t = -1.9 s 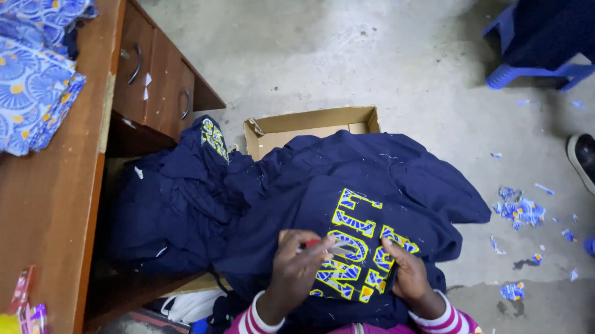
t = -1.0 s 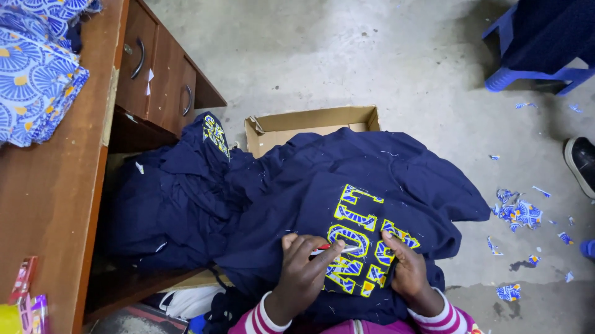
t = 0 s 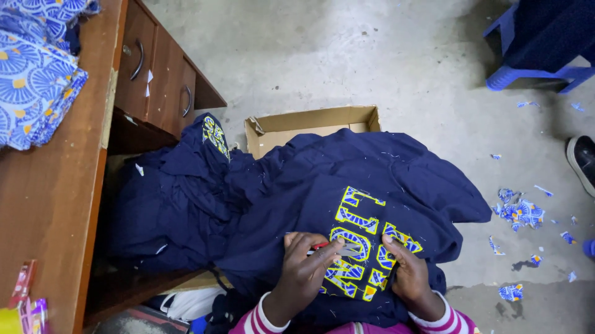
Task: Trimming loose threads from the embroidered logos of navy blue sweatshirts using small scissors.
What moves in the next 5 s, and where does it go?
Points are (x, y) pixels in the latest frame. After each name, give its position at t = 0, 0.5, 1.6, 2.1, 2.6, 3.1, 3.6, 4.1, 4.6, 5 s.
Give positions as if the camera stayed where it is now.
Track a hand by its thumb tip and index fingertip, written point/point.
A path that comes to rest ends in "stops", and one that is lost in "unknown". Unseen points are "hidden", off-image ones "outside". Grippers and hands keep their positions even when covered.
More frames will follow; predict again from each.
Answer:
red-handled thread snips: (332, 248) (336, 248) (335, 247) (326, 244) (318, 243) (320, 250) (328, 251) (327, 248) stops
left hand: (336, 258)/(343, 244) (335, 259)/(346, 244) (335, 256)/(345, 240) (328, 251)/(337, 237) (325, 254)/(327, 238) (324, 260)/(329, 244) (328, 255)/(336, 251) (326, 251)/(336, 244) (325, 253)/(330, 240) (330, 253)/(335, 238)
right hand: (386, 258)/(384, 242) (390, 259)/(385, 247) (387, 255)/(375, 248) (392, 250)/(371, 233) (401, 250)/(378, 231) (408, 238)/(384, 227) (408, 238)/(386, 226) (404, 240)/(385, 226) stops

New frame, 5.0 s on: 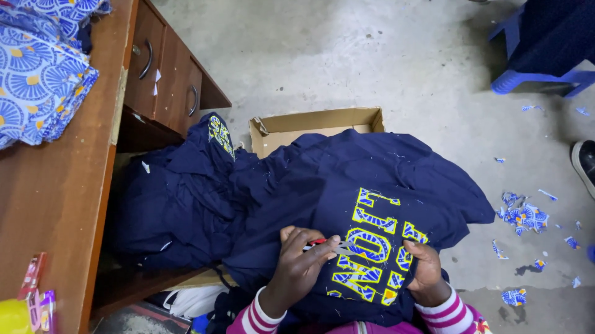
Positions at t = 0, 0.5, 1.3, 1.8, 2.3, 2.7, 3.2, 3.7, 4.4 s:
red-handled thread snips: (327, 245) (321, 242) (332, 256) (330, 257) (333, 253) (346, 270) (355, 270) (351, 267) (351, 274)
left hand: (334, 253)/(339, 238) (330, 250)/(333, 236) (336, 265)/(335, 245) (338, 259)/(338, 242) (334, 260)/(334, 242) (345, 279)/(348, 259) (359, 278)/(365, 259) (352, 277)/(354, 258) (355, 284)/(358, 265)
right hand: (406, 243)/(387, 229) (404, 245)/(385, 230) (405, 248)/(385, 232) (404, 252)/(384, 234) (402, 254)/(382, 236) (392, 246)/(382, 237) (394, 250)/(384, 241) (391, 263)/(387, 249) (396, 257)/(386, 245)

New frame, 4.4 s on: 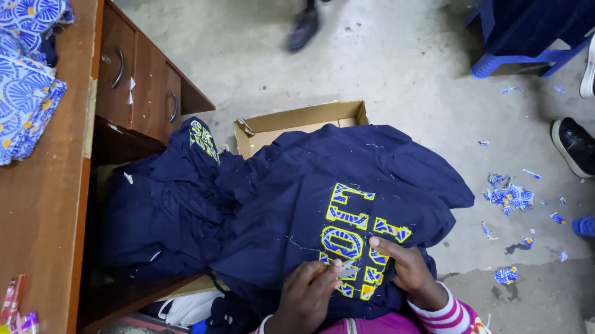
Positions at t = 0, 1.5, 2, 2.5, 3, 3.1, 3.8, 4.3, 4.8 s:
red-handled thread snips: (334, 270) (333, 270) (325, 252) (322, 259) (325, 265) (324, 263) (321, 262) (322, 262) (318, 271)
left hand: (339, 280)/(339, 261) (333, 284)/(339, 263) (329, 262)/(336, 241) (324, 265)/(330, 248) (329, 274)/(332, 256) (327, 271)/(331, 253) (328, 269)/(330, 253) (322, 272)/(329, 254) (322, 278)/(325, 261)
right hand: (379, 249)/(369, 238) (380, 243)/(364, 223) (376, 279)/(358, 237) (380, 264)/(368, 251) (381, 262)/(368, 239) (378, 265)/(365, 238) (383, 266)/(368, 246) (384, 266)/(368, 240) (389, 268)/(369, 236)

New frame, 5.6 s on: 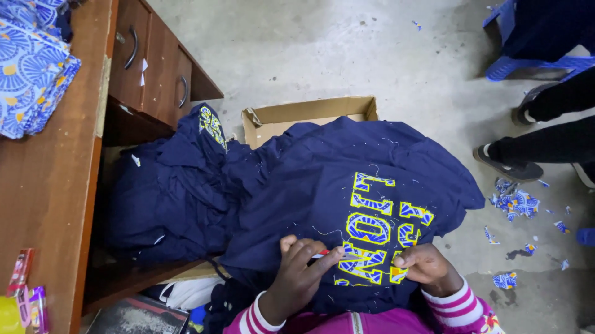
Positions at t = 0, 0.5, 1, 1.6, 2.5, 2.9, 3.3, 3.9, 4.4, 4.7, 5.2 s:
red-handled thread snips: (333, 254) (329, 251) (319, 248) (318, 249) (326, 244) (322, 242) (327, 257) stops
left hand: (329, 261)/(342, 248) (330, 256)/(338, 242) (324, 255)/(328, 237) (323, 255)/(328, 240) (325, 248)/(336, 236) (326, 247)/(332, 234) (324, 268)/(336, 250) (332, 267)/(340, 248) (332, 262)/(341, 248) (333, 266)/(344, 250) (327, 265)/(339, 248)
right hand: (397, 263)/(373, 228) (398, 264)/(375, 228) (400, 267)/(377, 219) (402, 269)/(375, 225) (403, 264)/(377, 226) (403, 264)/(376, 224) (392, 247)/(372, 219) (391, 251)/(375, 221) stops

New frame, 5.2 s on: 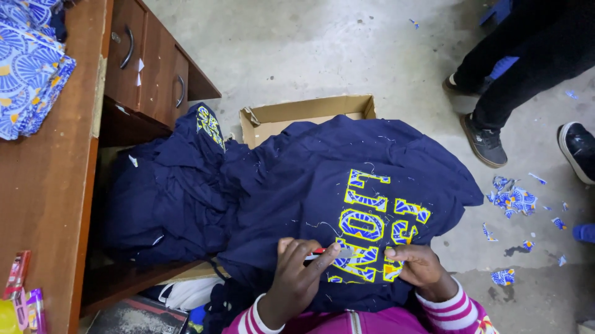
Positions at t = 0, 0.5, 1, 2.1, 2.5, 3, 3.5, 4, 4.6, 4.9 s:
red-handled thread snips: (329, 252) (328, 260) (326, 251) (331, 242) (334, 244) (338, 246) (339, 247) (361, 274) (361, 271) (356, 270)
left hand: (326, 263)/(338, 245) (332, 269)/(338, 251) (326, 257)/(333, 243) (333, 249)/(340, 231) (336, 254)/(345, 236) (335, 254)/(347, 241) (335, 254)/(347, 241) (365, 283)/(361, 261) (366, 278)/(358, 258) (362, 275)/(356, 255)
right hand: (388, 253)/(373, 222) (393, 251)/(383, 238) (397, 232)/(380, 225) (384, 222)/(373, 204) (376, 242)/(372, 202) (377, 241)/(373, 203) (373, 249)/(372, 210) (405, 240)/(393, 220) (401, 235)/(398, 207) (400, 236)/(393, 207)

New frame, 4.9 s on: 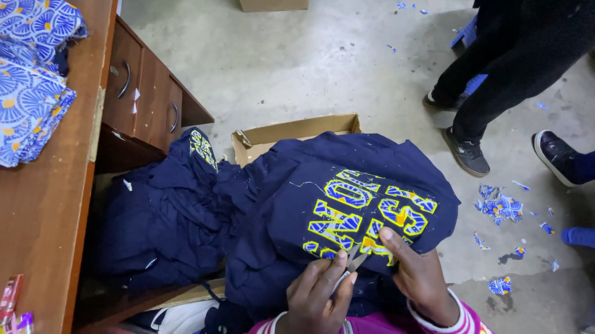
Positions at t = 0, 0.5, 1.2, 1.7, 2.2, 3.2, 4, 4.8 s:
red-handled thread snips: (345, 268) (342, 265) (333, 260) (337, 262) (351, 262) (303, 212) (343, 245) (346, 253)
left hand: (351, 273)/(343, 253) (347, 270)/(343, 254) (339, 266)/(331, 252) (345, 272)/(335, 254) (353, 272)/(349, 249) (306, 223)/(306, 204) (349, 256)/(349, 234) (349, 266)/(347, 243)
right hand: (384, 233)/(377, 207) (379, 237)/(375, 208) (379, 237)/(369, 209) (381, 240)/(377, 212) (391, 239)/(385, 209) (363, 222)/(359, 203) (397, 262)/(382, 230) (400, 265)/(385, 219)

